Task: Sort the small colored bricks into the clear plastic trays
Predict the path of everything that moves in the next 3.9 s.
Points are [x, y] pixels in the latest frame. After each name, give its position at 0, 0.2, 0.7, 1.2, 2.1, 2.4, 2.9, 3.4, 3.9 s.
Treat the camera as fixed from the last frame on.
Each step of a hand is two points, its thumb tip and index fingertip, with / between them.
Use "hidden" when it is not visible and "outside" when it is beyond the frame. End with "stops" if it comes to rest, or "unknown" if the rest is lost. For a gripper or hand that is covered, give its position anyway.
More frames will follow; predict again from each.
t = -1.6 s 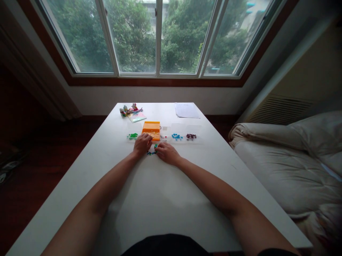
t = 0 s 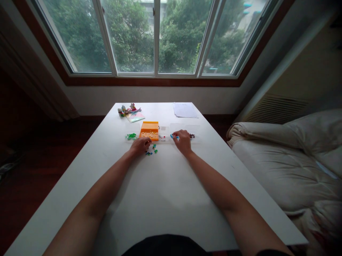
left hand: [150, 143]/[151, 143] [150, 143]/[151, 144] [149, 144]/[151, 144] [150, 144]/[150, 144] [150, 144]/[151, 144] [152, 147]/[154, 146] stops
right hand: [175, 136]/[174, 136] [190, 131]/[189, 132] [162, 148]/[158, 146] [159, 152]/[154, 147] [161, 148]/[159, 150] [162, 148]/[159, 148] [163, 147]/[161, 148] [165, 147]/[162, 145] [164, 146]/[163, 147]

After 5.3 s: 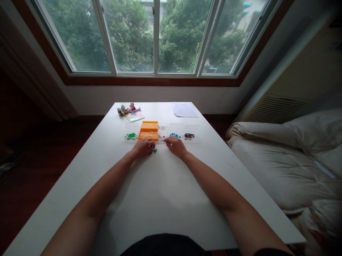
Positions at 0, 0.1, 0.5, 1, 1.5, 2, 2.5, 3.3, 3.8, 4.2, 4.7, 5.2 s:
small blue brick: [154, 151] [154, 151] [154, 151] [154, 151] [154, 151] [155, 150] [154, 151] [170, 136] hidden hidden hidden hidden
left hand: [153, 148]/[154, 148] [154, 148]/[154, 148] [154, 147]/[155, 148] [136, 133]/[136, 133] [134, 134]/[134, 133] [144, 137]/[145, 136] [145, 138]/[146, 138] stops
right hand: [167, 142]/[164, 142] [167, 143]/[164, 143] [168, 143]/[164, 143] [168, 143]/[164, 143] [161, 149]/[159, 148] [156, 152]/[155, 150] [155, 152]/[154, 152] [171, 136]/[169, 135] [158, 147]/[155, 145] [152, 155]/[147, 147] [152, 155]/[148, 151] [152, 155]/[149, 153]

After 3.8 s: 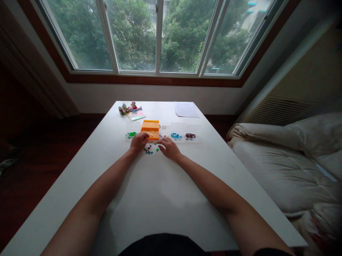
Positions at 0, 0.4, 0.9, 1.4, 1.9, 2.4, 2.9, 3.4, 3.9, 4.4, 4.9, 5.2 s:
small dark maroon brick: [150, 146] hidden hidden hidden hidden hidden [165, 139] [189, 131] hidden hidden hidden hidden
left hand: [147, 138]/[149, 138] [147, 138]/[149, 137] [147, 138]/[148, 137] [147, 138]/[149, 138] [147, 139]/[149, 138] [147, 139]/[149, 138] [152, 144]/[155, 145] [155, 148]/[157, 146] [155, 149]/[157, 147] [148, 147]/[151, 148] [145, 151]/[145, 150] [150, 148]/[150, 149]
right hand: [159, 146]/[156, 144] [153, 154]/[148, 147] [153, 154]/[149, 150] [153, 154]/[150, 152] [155, 152]/[152, 150] [154, 154]/[152, 155] [166, 141]/[165, 141] [191, 131]/[189, 130] [193, 132]/[190, 130] [187, 133]/[183, 131] [159, 151]/[157, 148] [160, 150]/[159, 149]

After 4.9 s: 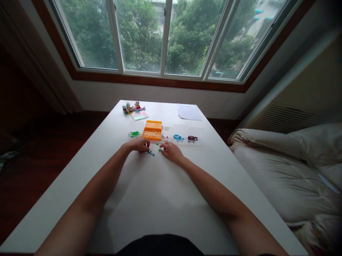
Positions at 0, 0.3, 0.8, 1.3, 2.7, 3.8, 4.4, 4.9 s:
left hand: [148, 151]/[148, 150] [153, 148]/[153, 149] [159, 150]/[160, 148] [160, 149]/[164, 148] [159, 147]/[162, 148] [139, 132]/[139, 131] [147, 137]/[148, 137] [149, 138]/[150, 139]
right hand: [162, 151]/[160, 149] [163, 150]/[162, 150] [168, 147]/[165, 147] [168, 146]/[166, 146] [168, 146]/[166, 146] [167, 146]/[166, 147] [156, 156]/[154, 152] [154, 160]/[151, 154]

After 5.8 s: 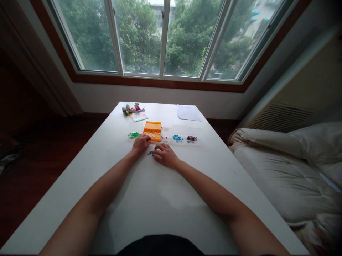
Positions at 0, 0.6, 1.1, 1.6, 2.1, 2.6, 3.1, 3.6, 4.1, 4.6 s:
right hand: [155, 158]/[153, 153] [156, 156]/[154, 155] [160, 156]/[157, 154] [157, 155]/[156, 154] [160, 154]/[157, 154] [160, 153]/[158, 152] [158, 153]/[157, 153] [157, 153]/[157, 154] [160, 148]/[160, 150] [186, 133]/[185, 133]

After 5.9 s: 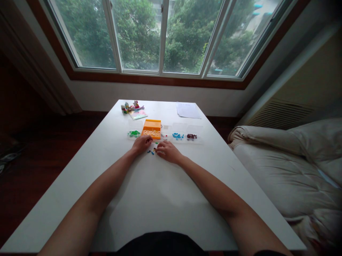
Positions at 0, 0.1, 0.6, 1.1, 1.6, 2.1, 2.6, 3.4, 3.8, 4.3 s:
small yellow brick: [155, 150] [155, 150] [155, 150] [155, 150] [155, 150] [154, 149] [156, 131] hidden hidden hidden
right hand: [158, 153]/[156, 152] [159, 153]/[157, 152] [158, 154]/[157, 154] [162, 141]/[162, 140] [158, 134]/[156, 134] [157, 150]/[155, 151] [157, 133]/[156, 133] [160, 144]/[159, 144] [166, 143]/[165, 144] [165, 145]/[165, 146]

